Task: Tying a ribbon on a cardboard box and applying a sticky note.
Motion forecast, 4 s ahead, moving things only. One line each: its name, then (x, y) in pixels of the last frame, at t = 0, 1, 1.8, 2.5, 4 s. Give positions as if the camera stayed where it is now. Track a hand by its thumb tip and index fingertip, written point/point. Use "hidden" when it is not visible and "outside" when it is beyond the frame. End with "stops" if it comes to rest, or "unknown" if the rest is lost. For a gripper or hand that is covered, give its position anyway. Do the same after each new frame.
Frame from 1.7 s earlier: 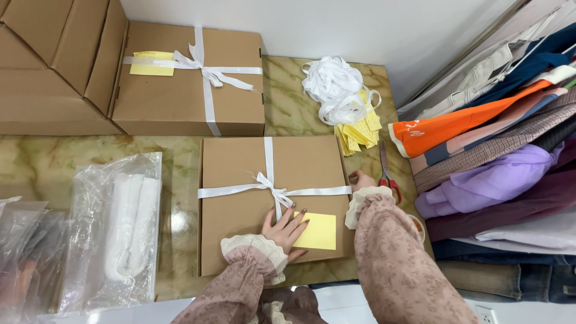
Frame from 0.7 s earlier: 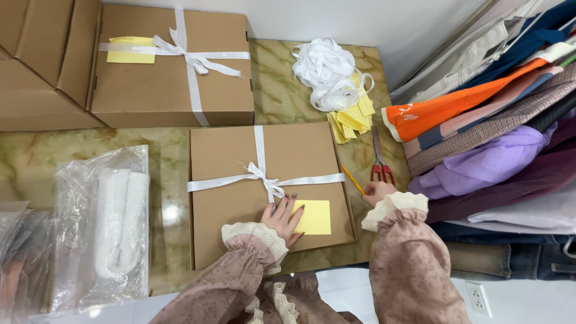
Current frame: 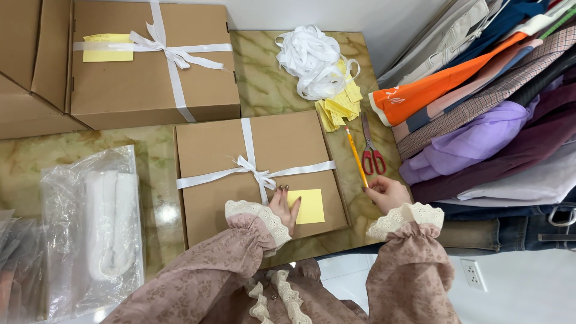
yellow pencil: (357, 158) (335, 209) (315, 204) stops
left hand: (289, 200)/(293, 190) (291, 205)/(303, 198) (293, 223)/(298, 197) (298, 183)/(292, 190) (292, 221)/(288, 191)
right hand: (366, 192)/(367, 190) (331, 193)/(328, 187) (314, 209)/(318, 188) (309, 208)/(320, 189) (304, 207)/(316, 195)

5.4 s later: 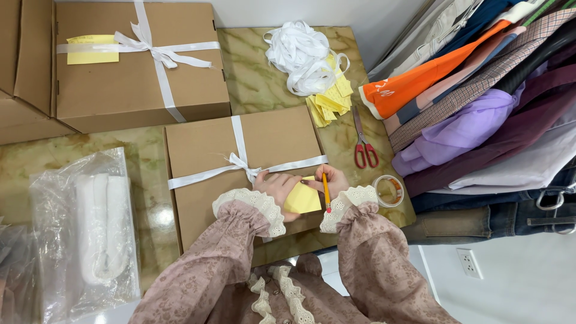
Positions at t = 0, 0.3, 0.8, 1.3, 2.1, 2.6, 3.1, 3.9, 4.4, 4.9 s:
yellow pencil: (326, 192) (325, 190) (326, 190) (324, 191) (333, 174) (326, 180) (323, 181) (317, 185) stops
left hand: (298, 217)/(301, 179) (300, 219)/(302, 178) (307, 212)/(300, 177) (305, 209)/(301, 182) (291, 228)/(289, 203) (288, 229)/(289, 203) stops
right hand: (303, 183)/(318, 181) (304, 182)/(317, 179) (306, 183)/(319, 181) (305, 184)/(318, 182) (321, 160)/(321, 175) (300, 169)/(288, 173) (286, 171)/(284, 182) (283, 177)/(289, 191) (279, 180)/(287, 191) (279, 181)/(287, 191)

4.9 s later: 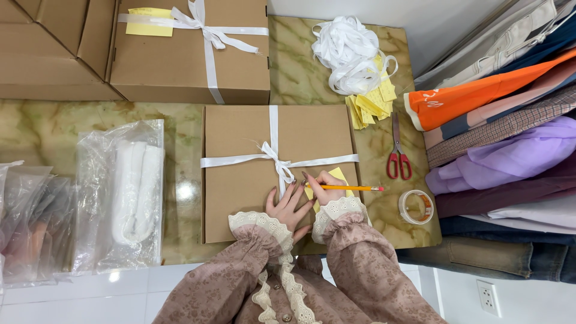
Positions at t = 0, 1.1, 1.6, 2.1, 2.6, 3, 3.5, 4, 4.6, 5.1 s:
yellow pencil: (345, 187) (346, 188) (348, 189) (350, 189) (350, 189) (350, 189) (352, 188) (360, 183) (355, 183) (355, 184)
right hand: (309, 177)/(316, 189) (311, 177)/(317, 189) (312, 176)/(319, 189) (315, 175)/(320, 189) (315, 174)/(320, 188) (314, 174)/(321, 188) (317, 173)/(321, 186) (322, 167)/(326, 182) (317, 171)/(324, 186) (315, 171)/(324, 186)

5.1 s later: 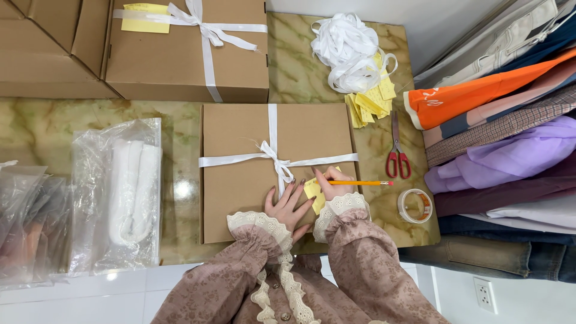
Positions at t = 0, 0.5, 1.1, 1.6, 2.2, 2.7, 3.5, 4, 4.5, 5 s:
right hand: (315, 170)/(323, 185) (318, 170)/(324, 184) (320, 169)/(326, 184) (321, 168)/(326, 184) stops

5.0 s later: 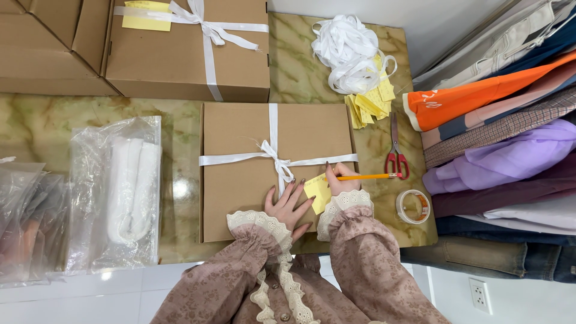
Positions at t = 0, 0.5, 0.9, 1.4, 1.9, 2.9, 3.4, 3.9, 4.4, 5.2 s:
yellow pencil: (364, 177) (368, 177) (365, 177) (367, 178) (368, 178) (369, 178) (370, 179) (370, 177) (377, 179) (348, 188)
right hand: (325, 165)/(331, 180) (329, 163)/(333, 176) (326, 164)/(333, 178) (327, 164)/(333, 177) (331, 162)/(335, 177) (333, 162)/(336, 176) (334, 162)/(337, 175) (338, 164)/(338, 178) (334, 164)/(334, 168) (309, 178)/(315, 191)

